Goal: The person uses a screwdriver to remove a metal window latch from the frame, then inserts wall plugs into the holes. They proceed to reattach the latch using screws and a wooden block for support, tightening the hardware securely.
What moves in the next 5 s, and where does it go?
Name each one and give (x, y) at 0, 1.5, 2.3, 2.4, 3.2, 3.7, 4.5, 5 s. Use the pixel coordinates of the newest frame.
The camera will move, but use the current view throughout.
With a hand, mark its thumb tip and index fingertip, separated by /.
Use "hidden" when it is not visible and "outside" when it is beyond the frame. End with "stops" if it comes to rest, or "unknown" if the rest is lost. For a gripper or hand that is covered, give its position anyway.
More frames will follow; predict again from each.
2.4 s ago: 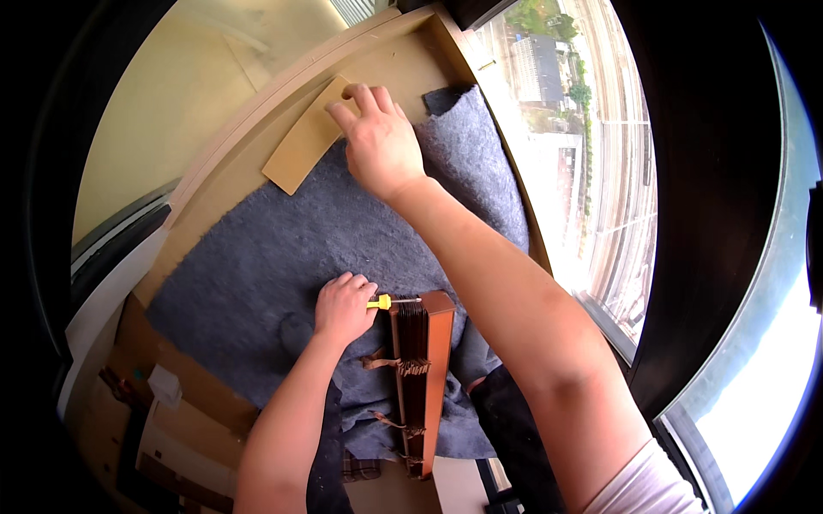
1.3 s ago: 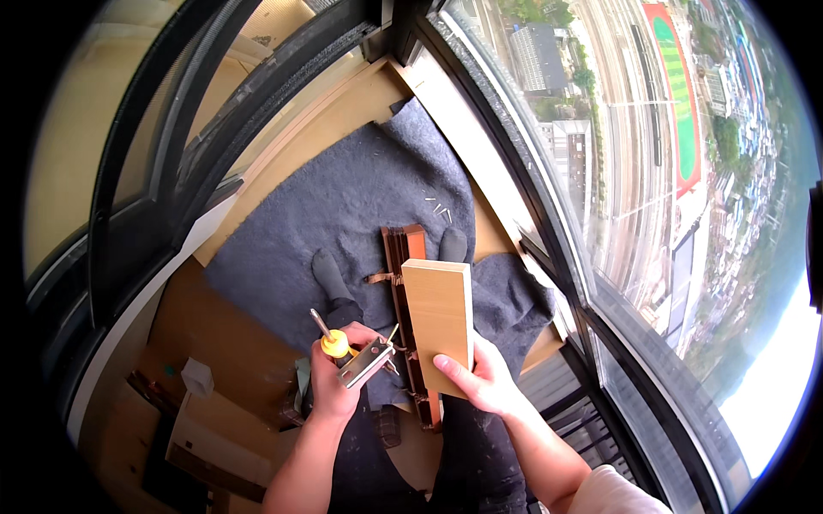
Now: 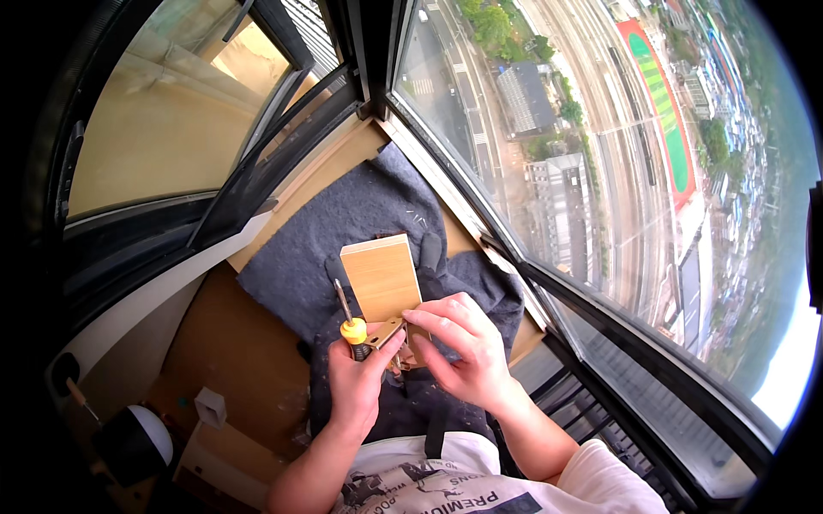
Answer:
wooden block: (382, 283) (367, 297) (357, 300) (363, 305) (375, 318) (392, 326) (371, 345) (346, 310)
yellow and black screwdriver: (354, 332) (340, 337) (340, 346) (349, 350) (380, 287) (424, 300) (393, 308) (456, 285)
metal latch bracket: (387, 337) (408, 340) (397, 327) (407, 328) (426, 343) (444, 339) (358, 336) (276, 259)
brass screw: hidden (413, 315) (403, 295) (418, 301) (430, 305) (439, 301) hidden hidden
left hand: (398, 334)/(396, 322) (374, 335)/(374, 321) (375, 333)/(374, 320) (383, 335)/(382, 322) (353, 307)/(352, 288) (367, 292)/(408, 290) (347, 326)/(378, 301) (302, 266)/(322, 268)
right hand: (421, 337)/(412, 312) (420, 315)/(418, 309) (407, 339)/(412, 300) (404, 330)/(409, 305) (425, 335)/(426, 313) (444, 326)/(433, 306) (365, 331)/(366, 312) (458, 270)/(460, 257)

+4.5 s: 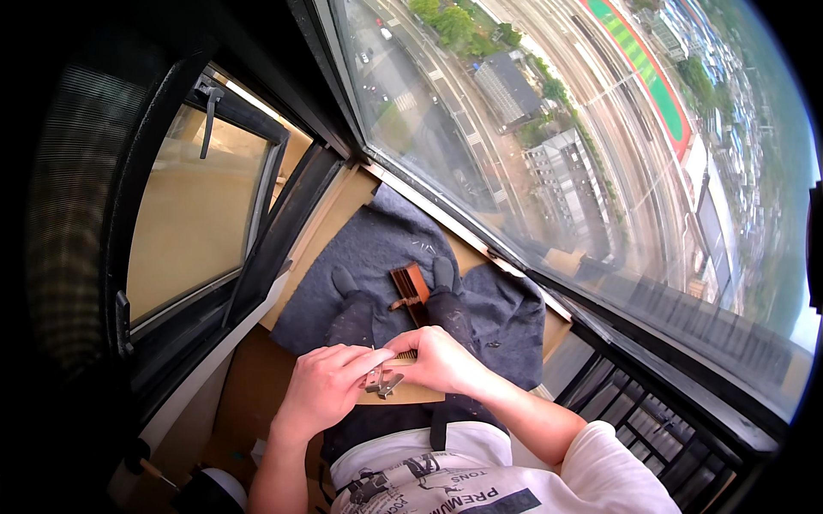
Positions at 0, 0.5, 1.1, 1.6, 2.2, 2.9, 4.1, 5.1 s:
wooden block: (392, 385) (365, 366) (293, 140) hidden hidden hidden hidden hidden
yellow and black screwdriver: (404, 353) (452, 324) (318, 278) hidden hidden hidden hidden hidden
metal latch bracket: (381, 380) (302, 340) hidden hidden hidden hidden hidden hidden
left hand: (370, 375)/(388, 352) (323, 340)/(339, 338) unknown
right hand: (385, 376)/(385, 359) (451, 311)/(451, 299) (171, 303)/(217, 189) unknown

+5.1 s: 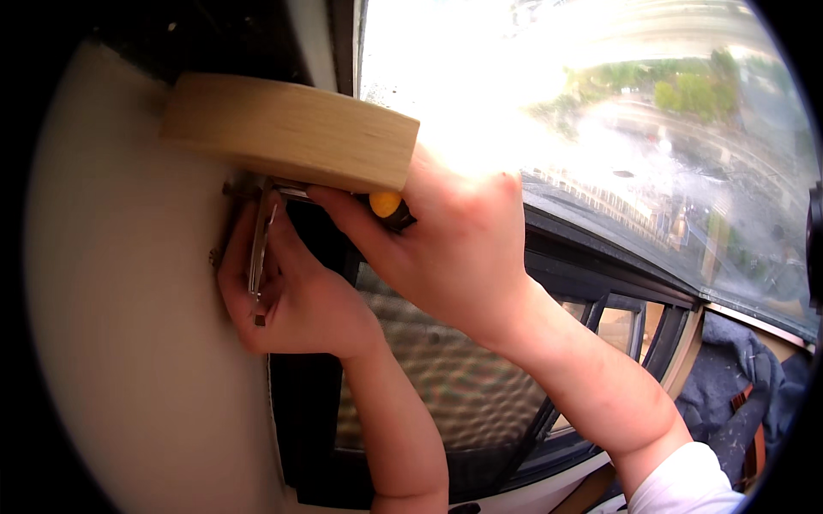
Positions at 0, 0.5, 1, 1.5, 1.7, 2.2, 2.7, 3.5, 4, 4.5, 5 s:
wooden block: (293, 134) (505, 258) (713, 405) (745, 390) (737, 370) (734, 363) stops
yellow and black screwdriver: (387, 206) (684, 367) (724, 392) (746, 379) (745, 379) (744, 380) (661, 436) (631, 443) (434, 324) (389, 242) (378, 238)
metal latch bracket: (261, 238) (225, 245) (584, 317) (677, 427) (676, 437) (664, 399) (612, 394) (570, 422) (307, 296) (268, 238) (262, 236)
brass screw: (242, 193) (446, 255) (572, 293) (674, 419) (674, 430) (659, 388) (606, 373) (558, 399) (281, 247) (241, 186) (236, 185)
left hand: (268, 204)/(251, 205) (257, 201)/(252, 206) (614, 332)/(609, 319) (678, 426)/(677, 420) (678, 438)/(677, 430) (666, 399)/(663, 390) (617, 393)/(613, 378) (576, 423)/(568, 397) (326, 282)/(306, 248) (272, 220)/(262, 190) (267, 218)/(254, 188)
right hand: (341, 187)/(389, 188) (513, 300)/(532, 276) (711, 404)/(720, 394) (746, 381)/(745, 376) (742, 369)/(741, 363) (756, 351)/(753, 361) (661, 458)/(667, 422) (645, 459)/(642, 437) (474, 376)/(470, 319) (422, 291)/(416, 229) (412, 285)/(406, 221)

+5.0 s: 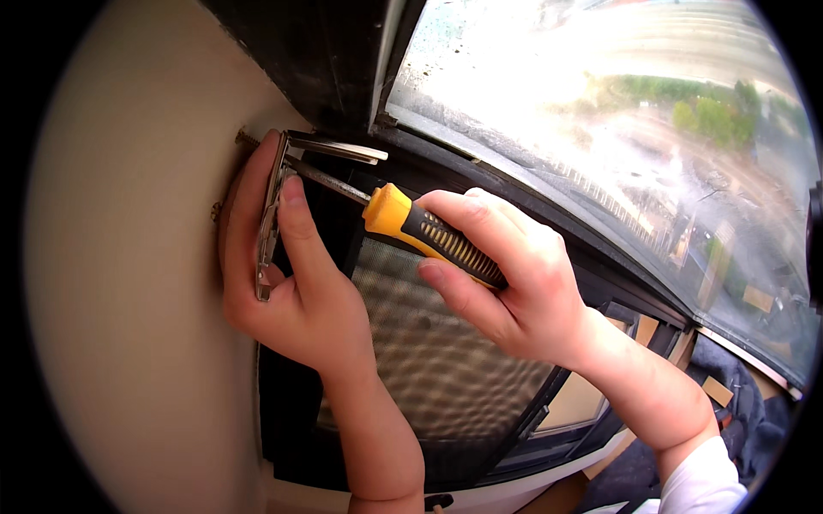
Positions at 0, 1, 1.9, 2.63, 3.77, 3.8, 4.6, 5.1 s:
yellow and black screwdriver: (397, 216) (396, 222) (394, 222) (395, 219) (382, 221) (381, 217) stops
metal latch bracket: (273, 199) (269, 201) (267, 201) (272, 195) (271, 194) (272, 193) (263, 200) (254, 196)
left hand: (280, 181)/(270, 148) (279, 180)/(270, 148) (273, 183)/(263, 149) (270, 179)/(259, 145) (274, 182)/(261, 151) (273, 182)/(261, 152) (266, 188)/(248, 178) (268, 184)/(250, 187)
right hand: (427, 270)/(430, 202) (426, 279)/(431, 207) (427, 247)/(413, 267) (406, 251)/(438, 235) (386, 220)/(381, 247) (383, 228)/(390, 245) (386, 211)/(386, 233) (391, 243)/(399, 250)

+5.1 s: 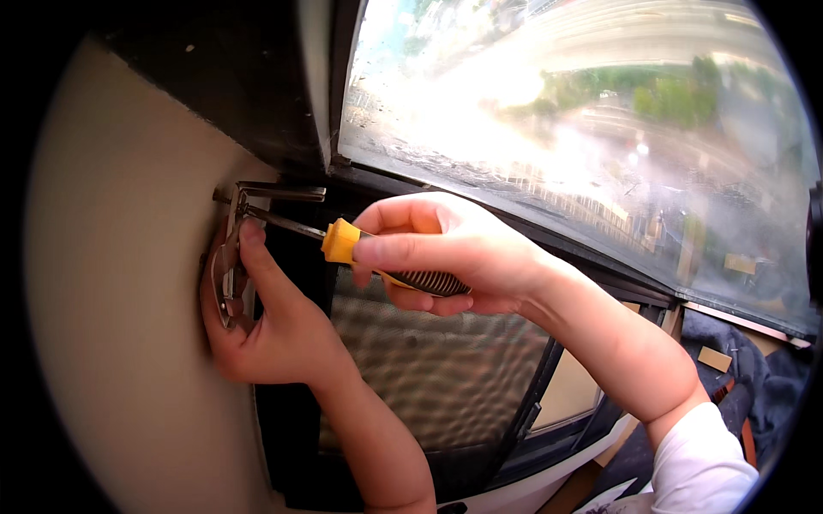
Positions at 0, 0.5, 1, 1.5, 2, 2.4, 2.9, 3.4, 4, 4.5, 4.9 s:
yellow and black screwdriver: (347, 243) (342, 253) (352, 226) (346, 242) (346, 245) (340, 256) (349, 234) (338, 227) (346, 243) (341, 242) (347, 239)
brass screw: (224, 200) (225, 200) (229, 197) (225, 195) (225, 195) (226, 197) (222, 190) (233, 198) (239, 204) (239, 207) (243, 197)
left hand: (244, 229)/(228, 232) (240, 221)/(225, 222) (244, 223)/(226, 211) (244, 230)/(228, 219) (241, 227)/(226, 216) (242, 227)/(226, 218) (239, 225)/(219, 216) (240, 222)/(227, 213) (234, 224)/(226, 223) stops
right hand: (356, 270)/(365, 275) (340, 269)/(358, 285) (356, 252)/(359, 214) (350, 280)/(354, 275) (350, 273)/(350, 251) (344, 281)/(343, 269) (355, 262)/(364, 229) (353, 253)/(357, 205) (351, 270)/(358, 233) stops

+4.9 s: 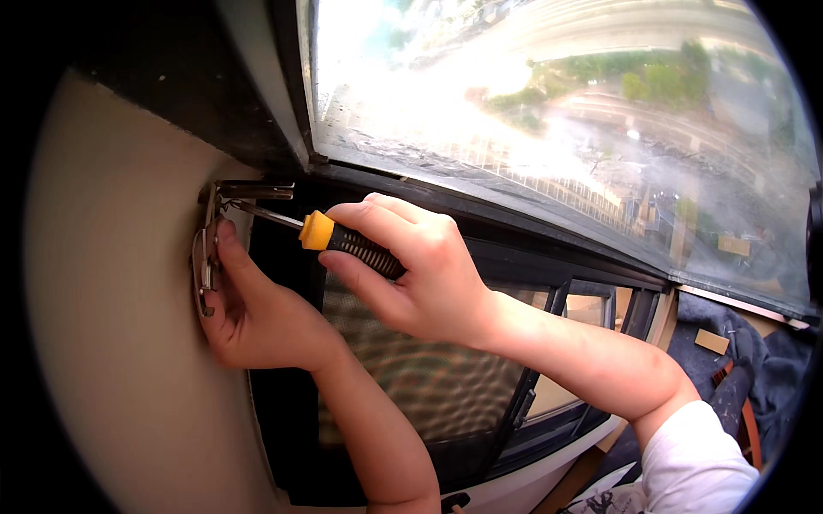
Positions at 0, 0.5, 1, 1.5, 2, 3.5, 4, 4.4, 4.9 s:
metal latch bracket: (210, 234) (212, 232) (209, 233) (208, 233) (217, 229) (253, 208) (257, 218) (253, 215) (244, 202)
brass screw: (228, 202) (227, 207) (224, 210) (224, 205) (207, 200) (216, 197) (215, 205) (215, 203) (213, 194)
left hand: (219, 230)/(214, 230) (220, 228)/(215, 230) (217, 227)/(213, 230) (217, 229)/(210, 229) (223, 233)/(226, 230) (252, 214)/(267, 184) (255, 220)/(265, 195) (249, 210)/(264, 187) (249, 211)/(264, 182)
right hand: (333, 263)/(337, 223) (334, 267)/(338, 226) (331, 269)/(332, 222) (332, 264)/(336, 222) (322, 257)/(327, 226) (348, 251)/(352, 205) (351, 261)/(352, 218) (353, 266)/(359, 213) (358, 233)/(358, 246)

